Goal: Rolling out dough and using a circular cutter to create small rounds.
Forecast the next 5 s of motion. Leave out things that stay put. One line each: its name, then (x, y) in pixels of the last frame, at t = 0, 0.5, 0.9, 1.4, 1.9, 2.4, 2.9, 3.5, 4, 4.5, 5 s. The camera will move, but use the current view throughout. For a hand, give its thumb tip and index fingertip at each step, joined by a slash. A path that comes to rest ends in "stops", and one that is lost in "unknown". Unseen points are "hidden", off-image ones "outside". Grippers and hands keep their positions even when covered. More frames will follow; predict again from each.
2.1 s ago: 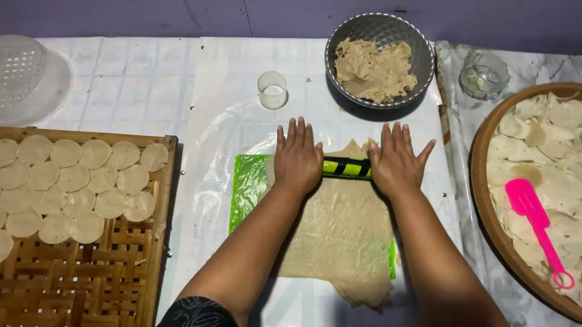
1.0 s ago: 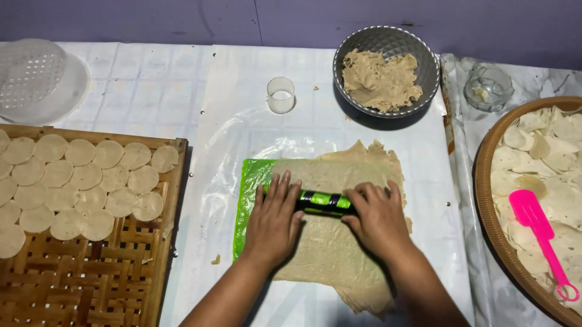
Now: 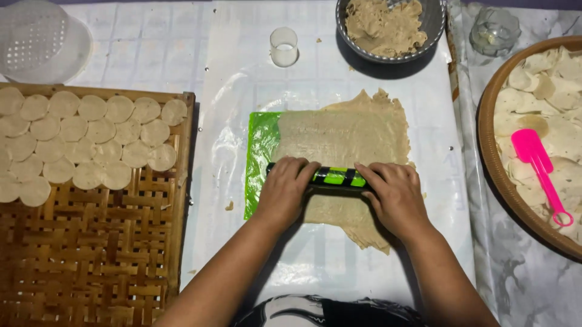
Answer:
green and black striped rolling pin: (331, 176) (343, 203) (341, 239) (360, 237) (315, 146) (302, 146) (301, 151) stops
pink spatula: (541, 173) (541, 173) (541, 173) (541, 173) (541, 176) (500, 195) (390, 238) (404, 254) (436, 266) (445, 267) (466, 254)
left hand: (308, 189)/(315, 166) (323, 169)/(310, 140) (318, 249)/(314, 219) (318, 231)/(334, 213) (302, 185)/(288, 166) (296, 191)/(279, 164) (319, 216)/(315, 192) (351, 263)/(348, 246) (359, 266)/(360, 250) (371, 242)/(368, 228) (402, 204)/(390, 208)
right hand: (365, 194)/(358, 164) (375, 165)/(380, 144) (367, 245)/(377, 212) (391, 266)/(396, 234) (538, 199)/(550, 184) (496, 206)/(504, 201) (397, 243)/(396, 240) (410, 259)/(408, 257) (430, 274)/(431, 269) (436, 273)/(437, 279) (464, 264)/(458, 267)

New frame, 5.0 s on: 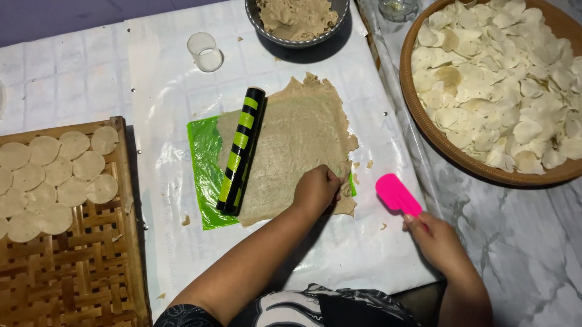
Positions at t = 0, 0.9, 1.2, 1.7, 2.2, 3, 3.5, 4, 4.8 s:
green and black striped rolling pin: (241, 151) (318, 178) (331, 181) (332, 156) (327, 174) (318, 175) (334, 144) (339, 114) (316, 113)
pink spatula: (411, 209) (476, 130) stops
left hand: (344, 178)/(335, 185) (295, 199)/(291, 170) (308, 186)/(316, 164) (306, 132)/(293, 104) (298, 143)/(284, 114) (293, 180)/(291, 154) (326, 108)/(314, 81) (241, 135)/(234, 110) (287, 82)/(268, 64)
right hand: (410, 218)/(408, 223) (360, 185)/(362, 144) (361, 203)/(359, 171) (347, 124)/(351, 99) (347, 140)/(355, 117) (347, 201)/(350, 174) (364, 127)/(378, 113) (356, 142)/(369, 120) (331, 79)/(342, 64)

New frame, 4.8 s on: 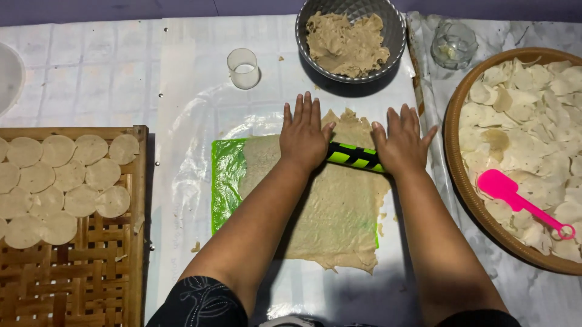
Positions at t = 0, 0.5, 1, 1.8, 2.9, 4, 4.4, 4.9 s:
green and black striped rolling pin: (353, 156) (358, 182) (246, 156) (233, 166) (235, 170) stops
pink spatula: (523, 203) (521, 212) (507, 208) (324, 130) (412, 134) (388, 164) (388, 180) (394, 234)
crumpled dough trimming: hidden hidden hidden hidden (337, 123) (283, 128) stops
left hand: (332, 122)/(315, 98) (325, 190)/(323, 164) (246, 197)/(226, 185) (250, 210)/(230, 183) (225, 219)/(211, 199) (210, 229)/(203, 209) (208, 231)/(201, 211) (206, 231)/(201, 212)
right hand: (378, 127)/(391, 112) (503, 223)/(514, 207) (503, 218)/(516, 204) (306, 135)/(308, 135) (384, 125)/(393, 122) (382, 150)/(391, 153) (382, 166)/(393, 157) (386, 219)/(397, 222)

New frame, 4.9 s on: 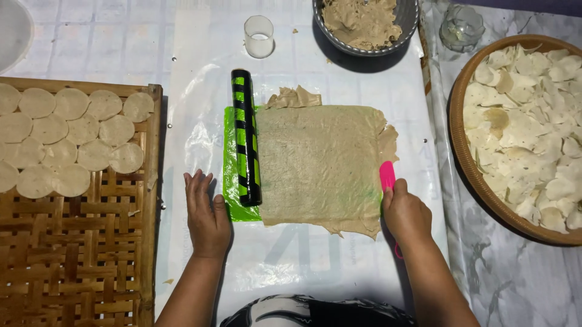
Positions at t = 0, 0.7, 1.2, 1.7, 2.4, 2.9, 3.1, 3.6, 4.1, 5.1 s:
pink spatula: (393, 207) (415, 184) (399, 123) (346, 90) (297, 217) (360, 221) (386, 222) (427, 243) (402, 257) (302, 256)
small dough scrap: (388, 143) (386, 146) (366, 92) (301, 72) (314, 83) stops
ragged dough strip: hidden hidden hidden hidden hidden (335, 231) (335, 231) (335, 231) (335, 231) (253, 250)
left hand: (218, 192)/(212, 175) (218, 193)/(212, 177) (219, 192)/(212, 177) (215, 195)/(208, 179) (214, 195)/(207, 178) (216, 195)/(210, 178) (216, 196)/(210, 179) (217, 198)/(211, 180) (188, 205)/(198, 184) (264, 255)/(252, 235)
right hand: (388, 190)/(398, 194) (389, 172)/(398, 156) (376, 107)/(377, 90) (331, 85)/(332, 86) (280, 225)/(287, 220) (343, 225)/(350, 222) (368, 227)/(375, 223) (415, 237)/(424, 240) (390, 251)/(398, 255) (282, 255)/(292, 248)

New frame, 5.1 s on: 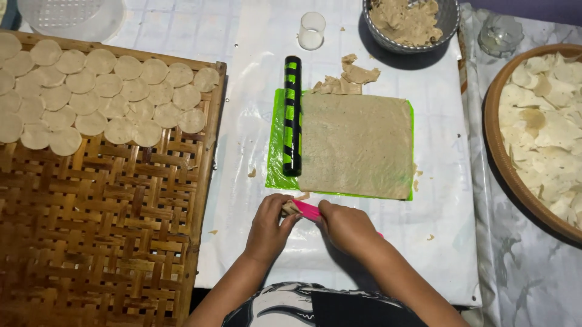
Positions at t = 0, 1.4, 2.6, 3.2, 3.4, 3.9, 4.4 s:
green and black striped rolling pin: (292, 115) (259, 119) (264, 156) (263, 158) (262, 158) stops
pink spatula: (335, 222) (365, 93) (314, 164) (352, 154) (331, 164) (317, 169) (390, 152)
crumpled dough trimming: (336, 86) (330, 88) (310, 136) (320, 136) (319, 137) (301, 136) (300, 126)
small dough scrap: (359, 72) (344, 68) hidden hidden hidden hidden hidden
ragged dough strip: (291, 209) (329, 146) (329, 146) hidden hidden hidden hidden
left hand: (299, 216)/(291, 197) (273, 150)/(255, 135) (274, 181)/(262, 162) (274, 183)/(263, 164) stops
right hand: (316, 218)/(325, 215) (352, 97)/(352, 100) (318, 172)/(321, 140) (347, 158)/(351, 157) (329, 170)/(332, 167) (321, 174)/(320, 151) (388, 157)/(387, 153)

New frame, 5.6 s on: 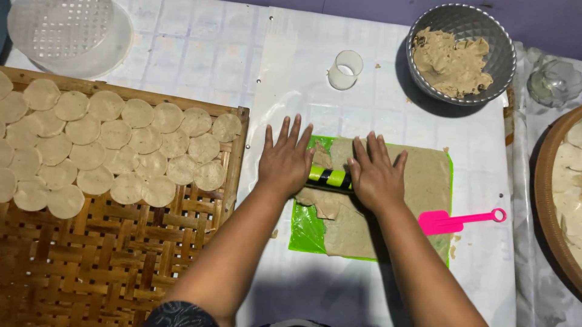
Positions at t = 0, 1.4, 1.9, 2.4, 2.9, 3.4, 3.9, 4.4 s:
green and black striped rolling pin: (327, 177) (315, 210) (312, 227) (313, 214) (317, 223) (341, 217) (318, 203) (306, 218)
left hand: (313, 149)/(309, 124) (288, 183)/(281, 156) (284, 212)/(277, 186) (292, 196)/(282, 165) (272, 252)/(253, 229) (267, 224)/(268, 205) (302, 169)/(290, 141) (286, 202)/(280, 175)
right hand: (352, 159)/(360, 138) (341, 191)/(345, 168) (338, 224)/(355, 195) (335, 203)/(346, 175) (347, 255)/(350, 223) (367, 252)/(378, 222) (339, 184)/(347, 164) (329, 215)/(338, 187)

